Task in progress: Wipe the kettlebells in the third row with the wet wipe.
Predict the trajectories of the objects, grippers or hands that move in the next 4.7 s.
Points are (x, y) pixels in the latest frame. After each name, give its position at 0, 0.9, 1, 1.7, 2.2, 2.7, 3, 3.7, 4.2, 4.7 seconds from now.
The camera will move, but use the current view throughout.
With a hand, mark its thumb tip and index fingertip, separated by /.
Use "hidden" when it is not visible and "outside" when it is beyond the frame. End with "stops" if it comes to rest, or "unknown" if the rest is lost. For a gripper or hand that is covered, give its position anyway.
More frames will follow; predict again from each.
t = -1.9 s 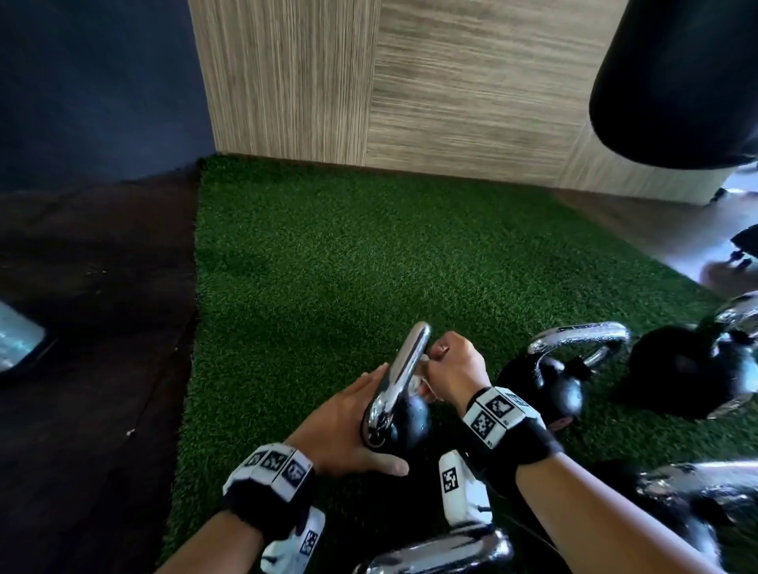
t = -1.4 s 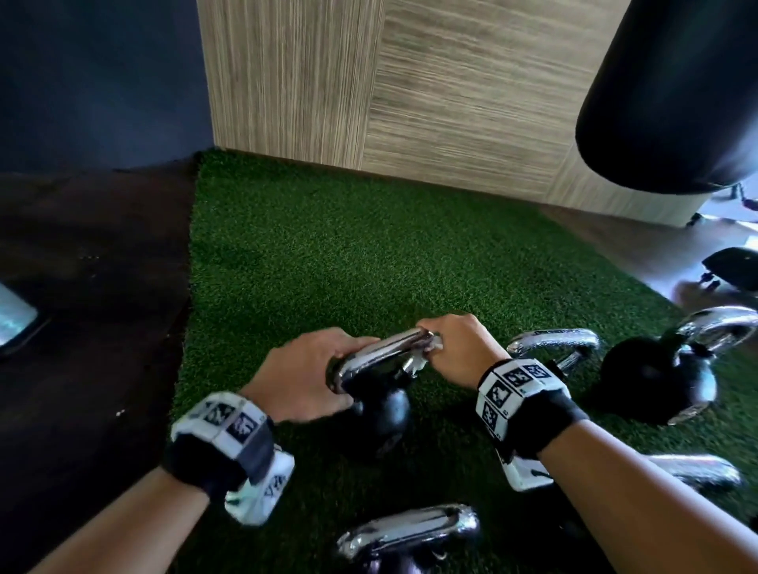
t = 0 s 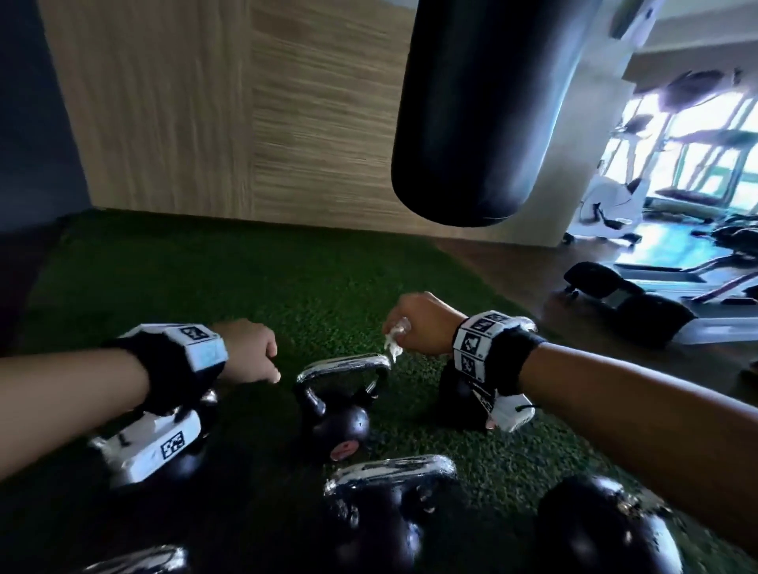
white wet wipe: (396, 340) (361, 350) (356, 353) (360, 361) (393, 371) (387, 401) (404, 394) (352, 331) (344, 350) (345, 363)
left hand: (279, 379)/(272, 356) (330, 424)/(302, 404) (337, 423)/(302, 406) (338, 422)/(310, 414) (337, 422)/(309, 418) (338, 431)/(324, 420) (255, 397)/(262, 388) (347, 319)/(353, 327) (348, 350)/(346, 338) (346, 364)/(342, 355)
right hand: (396, 332)/(384, 334) (362, 345)/(346, 337) (357, 348)/(343, 343) (372, 356)/(356, 356) (395, 367)/(389, 367) (389, 394)/(390, 392) (402, 391)/(393, 386) (358, 329)/(366, 305) (386, 394)/(376, 374) (359, 408)/(365, 401)

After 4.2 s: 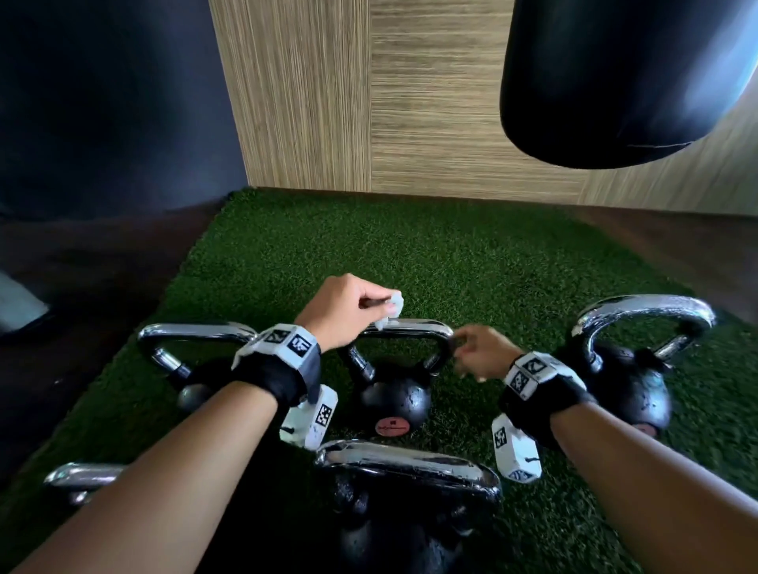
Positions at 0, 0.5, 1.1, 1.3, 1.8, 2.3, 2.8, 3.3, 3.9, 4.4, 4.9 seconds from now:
white wet wipe: (391, 307) (389, 321) (336, 335) (334, 347) (348, 378) (384, 343) (391, 324) (399, 303) (389, 332) (376, 380) (378, 398)
left hand: (395, 306)/(396, 294) (388, 322)/(389, 313) (332, 330)/(336, 339) (332, 345)/(345, 345) (360, 366)/(350, 380) (390, 330)/(379, 344) (387, 326)/(391, 328) (391, 311)/(398, 297) (387, 339)/(388, 328) (373, 383)/(378, 372) (376, 394)/(382, 385)
right hand: (453, 372)/(446, 347) (416, 381)/(427, 375) (416, 382)/(425, 375) (416, 382)/(427, 374) (417, 385)/(423, 363) (423, 415)/(417, 414) (396, 380)/(399, 376) (398, 378)/(402, 374) (397, 378)/(399, 372) (397, 378)/(401, 372) (399, 378)/(407, 374)

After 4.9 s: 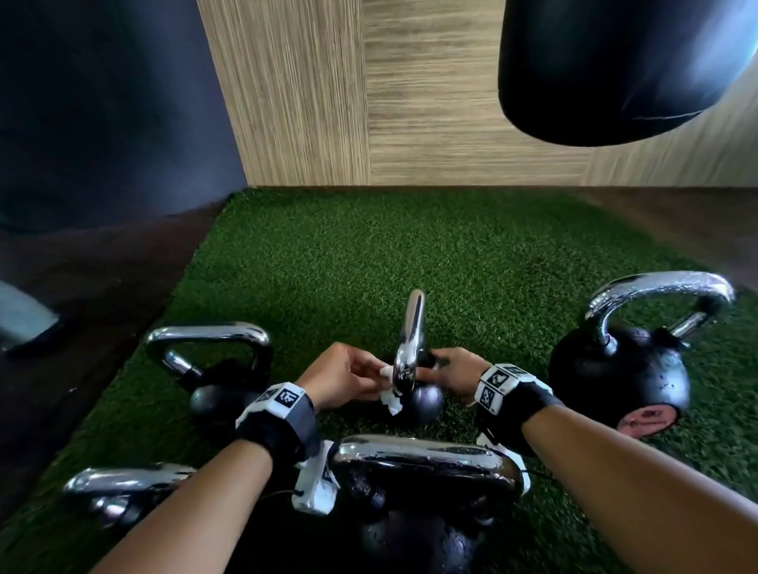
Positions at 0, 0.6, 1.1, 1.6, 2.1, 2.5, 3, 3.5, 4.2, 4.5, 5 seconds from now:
white wet wipe: (390, 391) (396, 276) (421, 286) (426, 332) (430, 319) (431, 301) (421, 309) (406, 338) (413, 363) (411, 359) (408, 352)
left hand: (388, 387)/(393, 378) (386, 270)/(389, 267) (381, 301)/(404, 286) (429, 425)/(430, 374) (426, 414)/(411, 388) (420, 412)/(421, 386) (418, 404)/(417, 380) (413, 400)/(412, 360) (413, 409)/(413, 375) (414, 411)/(416, 380) (416, 417)/(418, 382)
right hand: (410, 370)/(417, 365) (402, 279)/(402, 252) (426, 284)/(432, 275) (418, 330)/(424, 327) (421, 313)/(422, 303) (428, 302)/(424, 286) (420, 310)/(410, 297) (405, 338)/(405, 324) (415, 371)/(405, 352) (415, 370)/(399, 366) (417, 371)/(400, 364)

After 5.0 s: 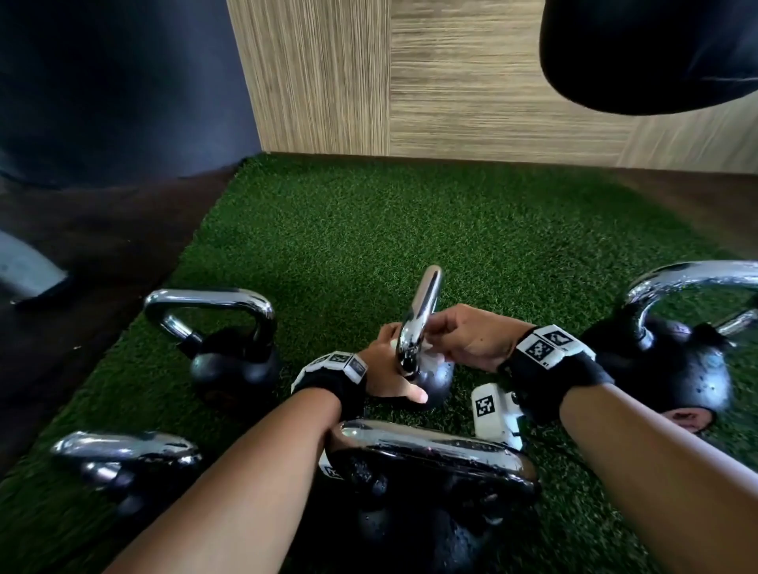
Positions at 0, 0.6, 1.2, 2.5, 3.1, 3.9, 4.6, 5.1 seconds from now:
white wet wipe: (419, 332) (415, 323) (418, 302) hidden (472, 316) (504, 357) (476, 442) (498, 470)
medium black kettlebell with chrome handle and red label: (426, 503) (426, 503) (426, 503) (426, 503) (426, 503) (426, 503) (420, 521) (418, 525)
left hand: (423, 401)/(428, 364) (422, 398)/(416, 352) (421, 398)/(407, 325) (429, 365)/(412, 326) (370, 327)/(404, 290) (374, 573)/(398, 470) outside/(412, 466) outside/(412, 477)
right hand: (428, 353)/(410, 345) (424, 332)/(418, 317) (425, 298)/(441, 290) (442, 293)/(419, 261) (487, 308)/(479, 305) (487, 362)/(475, 348) (455, 455)/(453, 398) (505, 458)/(494, 454)

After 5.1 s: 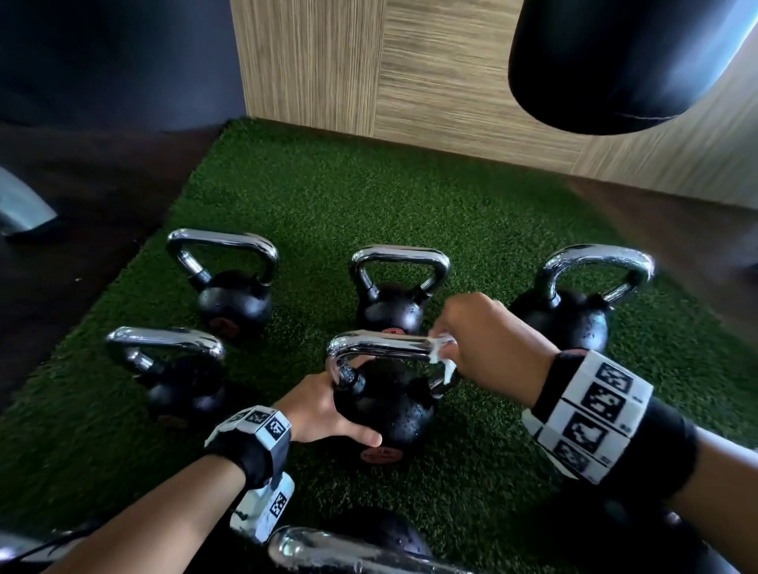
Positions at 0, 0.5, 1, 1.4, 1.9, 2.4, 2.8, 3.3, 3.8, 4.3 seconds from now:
white wet wipe: (443, 355) (474, 381) (447, 405) (463, 300) (386, 255) (397, 302) (417, 337) (367, 336) (321, 350) (336, 388)
left hand: (384, 439)/(384, 374) (383, 441)/(382, 373) (380, 445)/(372, 395) (339, 286)/(351, 280) (380, 253)/(384, 253) (408, 319)/(400, 300) (419, 345)/(409, 350) (363, 338)/(376, 331) (318, 348)/(326, 330) (335, 392)/(336, 374)
right hand: (448, 348)/(442, 346) (470, 378)/(467, 372) (446, 405)/(456, 401) (463, 305)/(468, 286) (393, 259)/(409, 244) (487, 331)/(470, 302) (419, 401)/(428, 371) (414, 397)/(434, 355) (415, 397)/(428, 359) (419, 400)/(422, 371)

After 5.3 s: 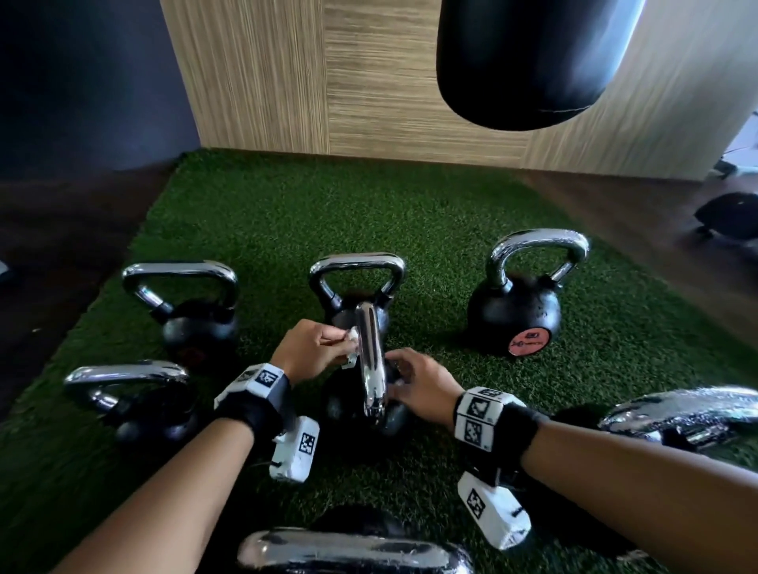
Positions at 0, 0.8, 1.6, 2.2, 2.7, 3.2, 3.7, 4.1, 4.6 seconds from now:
white wet wipe: (351, 346) (355, 325) (363, 416) (361, 431) (350, 305) (396, 317) (399, 336) (389, 351) (390, 318)
left hand: (354, 345)/(353, 343) (353, 327)/(357, 306) (365, 419)/(360, 399) (362, 428)/(363, 415) (345, 306)/(337, 300) (334, 374)/(348, 329) (392, 433)/(373, 347) (373, 436)/(375, 369) (378, 432)/(375, 352)
right hand: (376, 391)/(376, 366) (364, 393)/(368, 370) (366, 394)/(370, 377) (371, 397)/(373, 383) (354, 322)/(352, 280) (395, 313)/(396, 298) (397, 343)/(396, 329) (382, 345)/(387, 338) (384, 317)/(386, 305)

